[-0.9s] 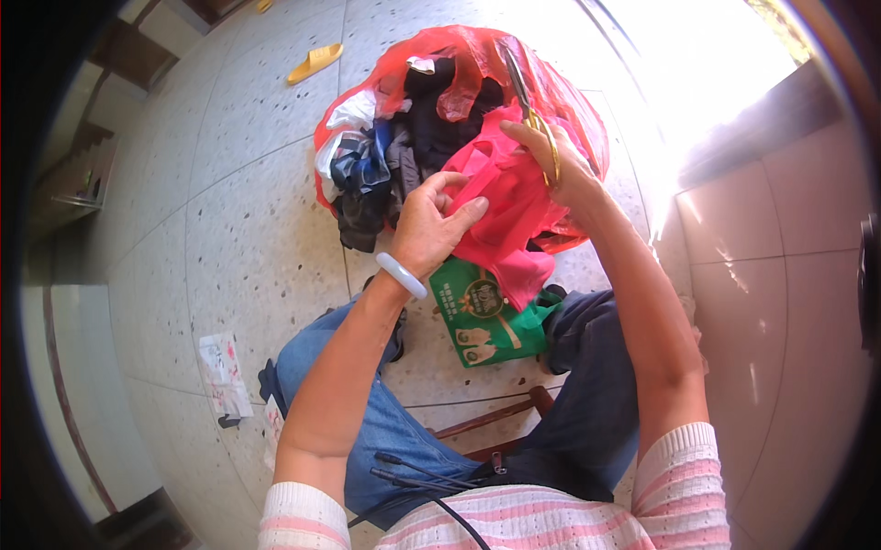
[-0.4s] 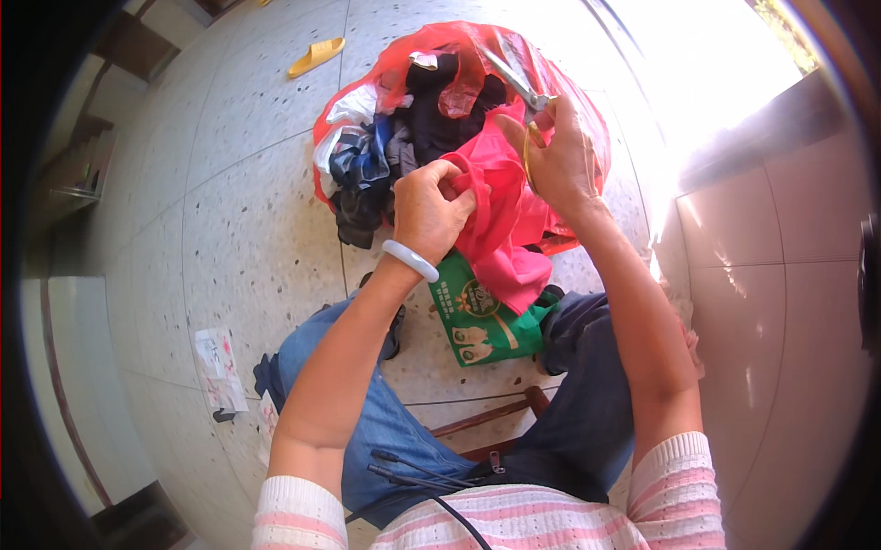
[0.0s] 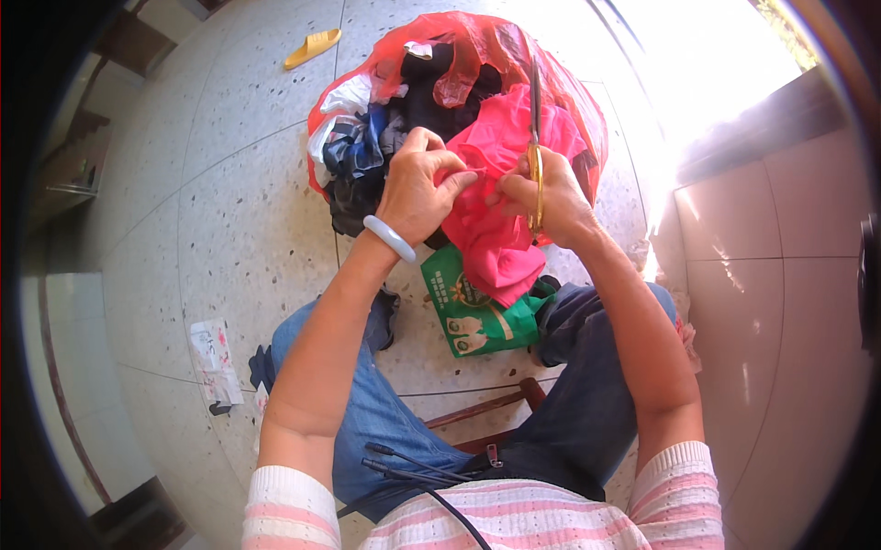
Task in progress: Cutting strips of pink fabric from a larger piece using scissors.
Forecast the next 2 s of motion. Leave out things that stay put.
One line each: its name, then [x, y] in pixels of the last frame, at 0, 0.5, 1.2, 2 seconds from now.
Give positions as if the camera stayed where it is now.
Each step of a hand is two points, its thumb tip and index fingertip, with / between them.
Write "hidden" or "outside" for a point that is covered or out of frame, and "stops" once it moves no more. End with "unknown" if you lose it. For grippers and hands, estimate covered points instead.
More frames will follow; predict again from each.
gold-handled scissors: [534, 146] [477, 173] [522, 206] [487, 155]
pink fabric: [501, 192] [506, 158] [485, 169] [491, 194]
left hand: [467, 179]/[459, 171] [452, 113]/[446, 155] [394, 104]/[392, 134] [444, 154]/[429, 181]
right hand: [502, 177]/[511, 177] [471, 199]/[494, 199] [474, 243]/[495, 229] [461, 197]/[486, 176]

